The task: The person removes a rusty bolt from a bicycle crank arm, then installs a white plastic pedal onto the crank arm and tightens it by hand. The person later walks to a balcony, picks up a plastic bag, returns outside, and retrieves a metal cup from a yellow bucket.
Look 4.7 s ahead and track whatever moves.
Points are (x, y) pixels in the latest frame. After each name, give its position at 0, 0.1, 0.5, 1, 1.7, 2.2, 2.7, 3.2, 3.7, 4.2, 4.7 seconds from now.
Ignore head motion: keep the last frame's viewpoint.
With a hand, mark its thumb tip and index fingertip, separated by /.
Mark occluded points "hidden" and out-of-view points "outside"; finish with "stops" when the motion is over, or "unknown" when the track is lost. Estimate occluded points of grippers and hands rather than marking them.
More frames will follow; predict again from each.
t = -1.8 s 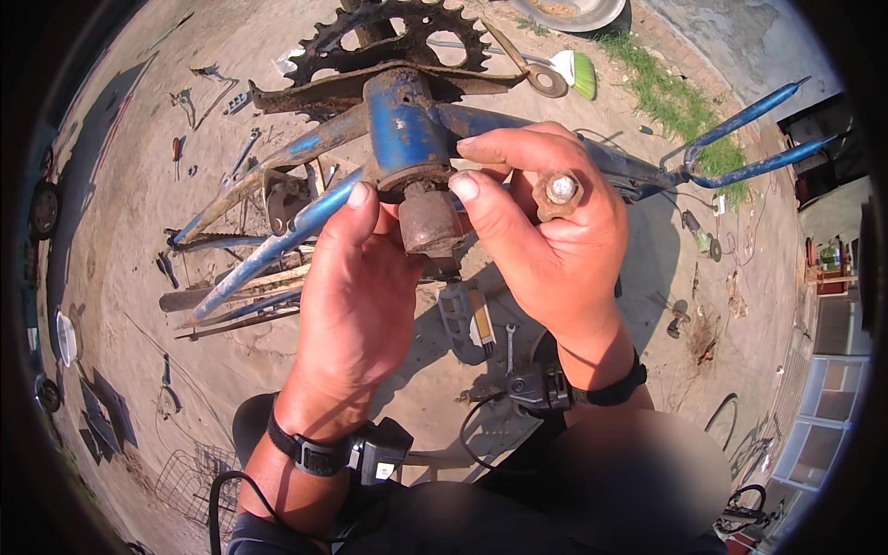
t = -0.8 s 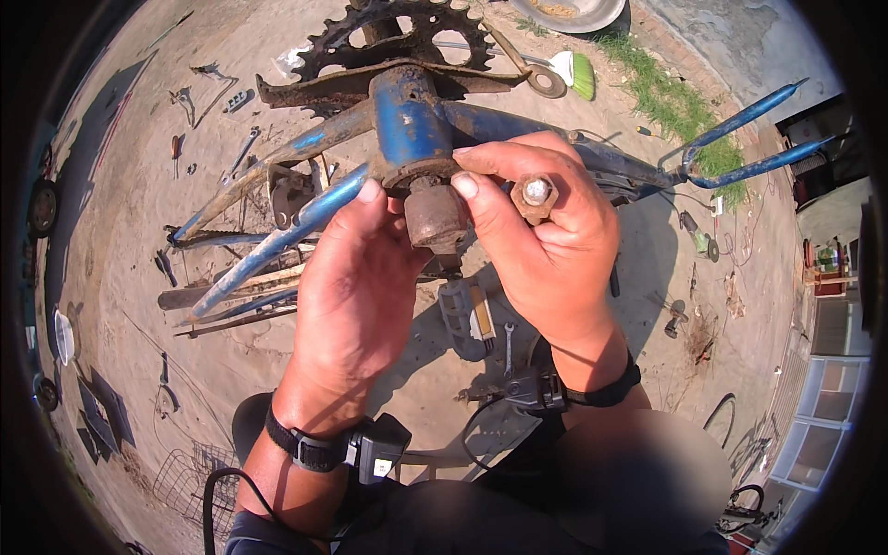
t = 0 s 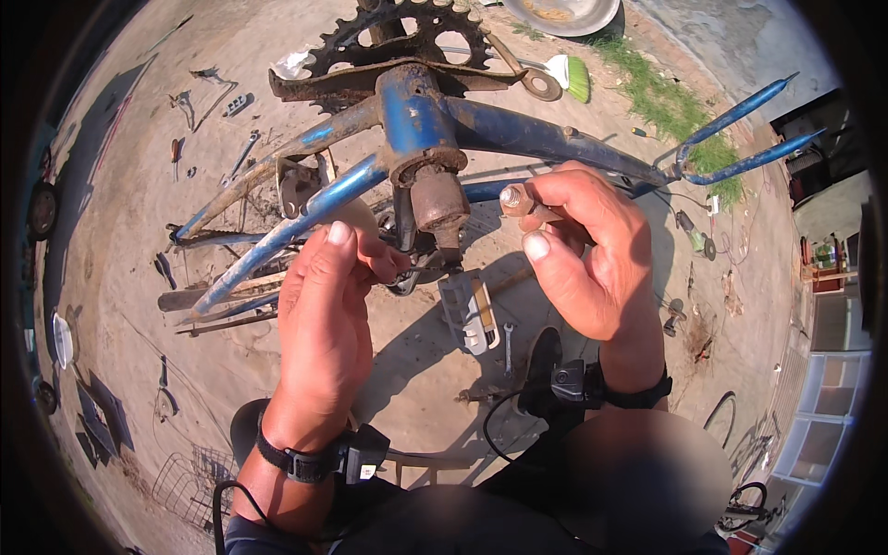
rusty metal chisel: (534, 211) (532, 254) (437, 375) (459, 409) (385, 258) (386, 236) (382, 237) (383, 235) (385, 197) (363, 208) (357, 210)
rusty crankset with grey-white pedal: (469, 311) (469, 311) (469, 311) (469, 311) (462, 306) (439, 314) (410, 315) (530, 286) (497, 301) (515, 291) (540, 295)
left hand: (330, 231)/(378, 251) (339, 263)/(380, 286) (439, 391)/(449, 374) (413, 433)/(420, 424) (369, 304)/(385, 254) (374, 297)/(375, 244) (356, 284)/(362, 226) (364, 291)/(372, 239) (343, 263)/(357, 211) (318, 278)/(328, 229) (304, 282)/(320, 232)
right hand: (533, 229)/(534, 203) (543, 265)/(537, 244) (467, 380)/(462, 361) (525, 401)/(530, 375) (459, 286)/(474, 249) (446, 299)/(443, 273) (406, 308)/(416, 282) (532, 268)/(530, 244) (496, 283)/(498, 266) (513, 277)/(508, 257) (535, 273)/(527, 255)

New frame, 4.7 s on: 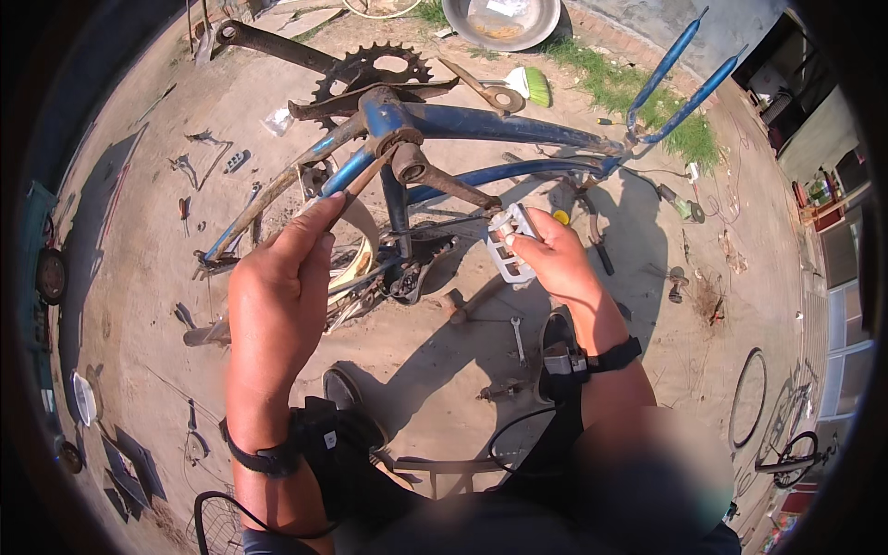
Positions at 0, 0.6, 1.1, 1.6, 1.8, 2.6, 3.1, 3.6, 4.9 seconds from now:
rusty metal chisel: (357, 185) (362, 159) (360, 147) (362, 152) (373, 150) (402, 130) (370, 140) (329, 153) (324, 196)
rusty crankset with grey-white pedal: (512, 244) (512, 242) (526, 228) (539, 217) (547, 216) (598, 167) (585, 166) (575, 171) (587, 180)
left hand: (323, 240)/(332, 203) (310, 195)/(336, 165) (295, 180)/(326, 153) (296, 191)/(327, 163) (314, 181)/(341, 155) (344, 130)/(392, 119) (304, 156)/(357, 132) (257, 186)/(291, 159) (298, 235)/(310, 198)
right hand: (512, 238)/(502, 225) (513, 234)/(511, 225) (528, 220)/(524, 211) (547, 207)/(536, 196) (555, 204)/(543, 191) (609, 183)/(596, 155) (594, 183)/(580, 152) (583, 190)/(571, 160) (595, 202)/(583, 168)

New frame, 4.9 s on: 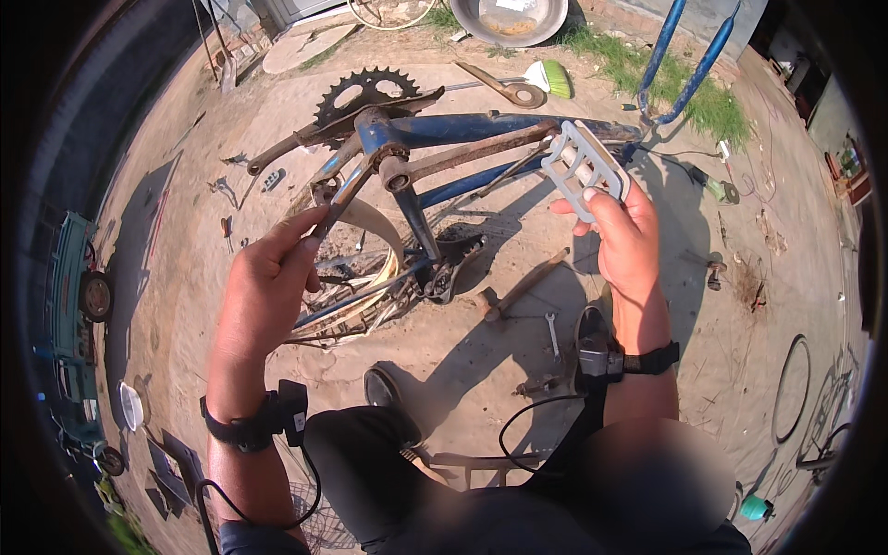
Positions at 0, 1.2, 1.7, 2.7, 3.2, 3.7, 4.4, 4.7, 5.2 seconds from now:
rusty metal chisel: (334, 211) (393, 217) (400, 224) (401, 240) (394, 241) (391, 241) stops
rusty crankset with grey-white pedal: (584, 171) (534, 209) (530, 214) (525, 211) (523, 210) (521, 216) (435, 281) (435, 281) (492, 250)
left hand: (313, 246)/(323, 214) (392, 243)/(412, 245) (404, 247)/(420, 251) (403, 271)/(413, 261) (398, 271)/(407, 265) unknown
right hand: (592, 192)/(580, 159) (569, 226)/(562, 185) (572, 232)/(561, 192) (574, 225)/(564, 188) (574, 221)/(562, 190) (567, 228)/(555, 199) (528, 247)/(522, 231) (523, 246)/(518, 232) (521, 250)/(515, 235)

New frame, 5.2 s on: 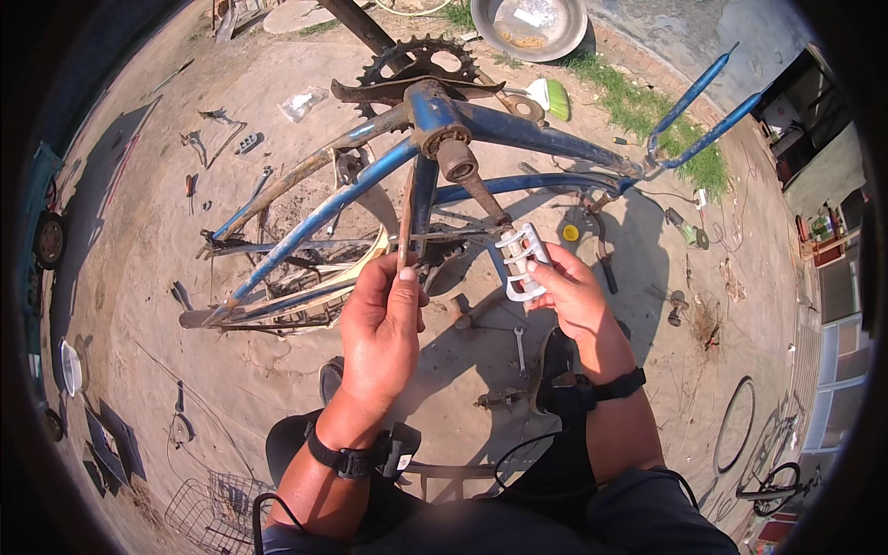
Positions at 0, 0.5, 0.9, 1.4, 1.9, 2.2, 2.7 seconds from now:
rusty metal chisel: (404, 236) (403, 235) (400, 235) (397, 233) (393, 232) (391, 231) (385, 230)
rusty crankset with grey-white pedal: (520, 262) (510, 268) (503, 271) (498, 272) (493, 274) (491, 276) (521, 262)
left hand: (410, 271)/(416, 262) (408, 271)/(415, 262) (405, 270)/(413, 263) (402, 271)/(409, 262) (397, 269)/(410, 260) (395, 267)/(408, 261) (390, 266)/(403, 260)
right hand: (529, 264)/(521, 248) (520, 270)/(510, 256) (515, 274)/(504, 265) (511, 277)/(500, 269) (506, 281)/(496, 272) (505, 281)/(495, 271) (530, 265)/(521, 253)

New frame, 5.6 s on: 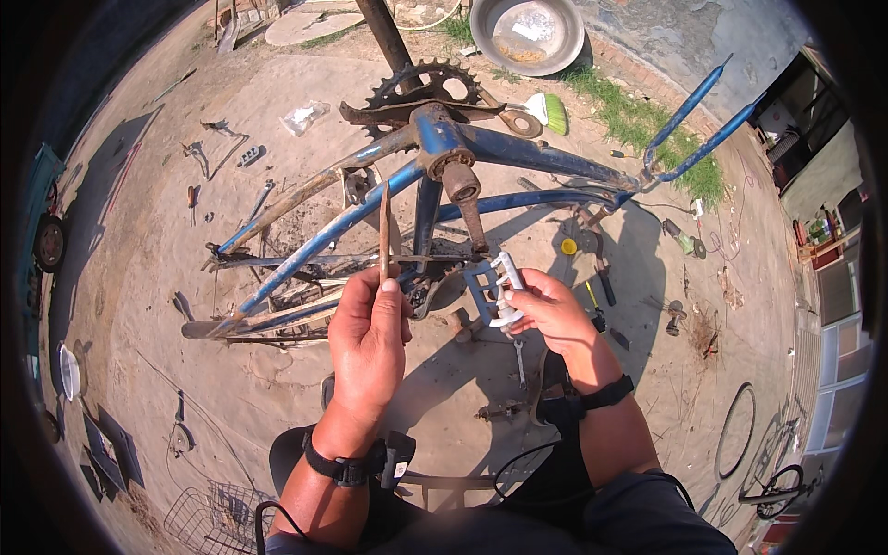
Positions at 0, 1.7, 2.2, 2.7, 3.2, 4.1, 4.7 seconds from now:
rusty metal chisel: (384, 246) (385, 247) (392, 248) (390, 249) (333, 243) (293, 229) (344, 249)
left hand: (390, 283)/(401, 275) (391, 283)/(401, 277) (396, 283)/(405, 276) (394, 284)/(404, 278) (343, 280)/(350, 269) (297, 248)/(295, 240) (327, 289)/(322, 250)
right hand: (507, 292)/(498, 287) (505, 295)/(496, 288) (504, 294)/(496, 286) (502, 295)/(494, 288) (547, 207)/(553, 183) (500, 136)/(501, 121) (495, 141)/(499, 125)

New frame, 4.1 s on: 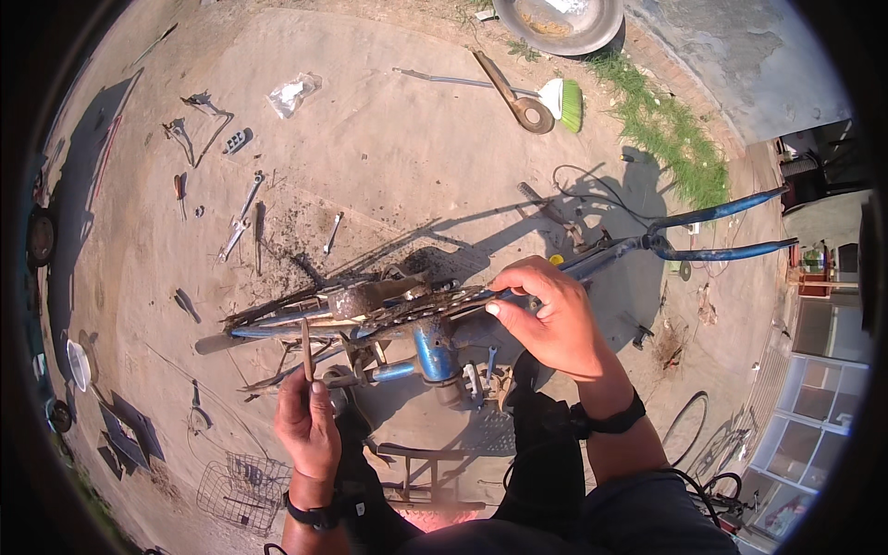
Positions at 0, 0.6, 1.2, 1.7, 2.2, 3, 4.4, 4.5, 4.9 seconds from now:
rusty metal chisel: (308, 361) (360, 407) (366, 403) (361, 403) (364, 419) (384, 422) (390, 443) stops
rusty crankset with grey-white pedal: (473, 383) (473, 383) (468, 385) (468, 385) (467, 384) (468, 383) (465, 404) stops
left hand: (318, 384)/(312, 370) (355, 440)/(347, 418) (362, 436)/(354, 414) (358, 440)/(350, 421) (361, 450)/(351, 429) (375, 453)/(371, 434) (385, 473)/(380, 456) stops
right hand: (496, 305)/(501, 288) (491, 303)/(499, 280) (490, 305)/(496, 292) (490, 299)/(491, 285) (486, 296)/(490, 280) (489, 295)/(495, 283) (452, 372)/(438, 368) stops

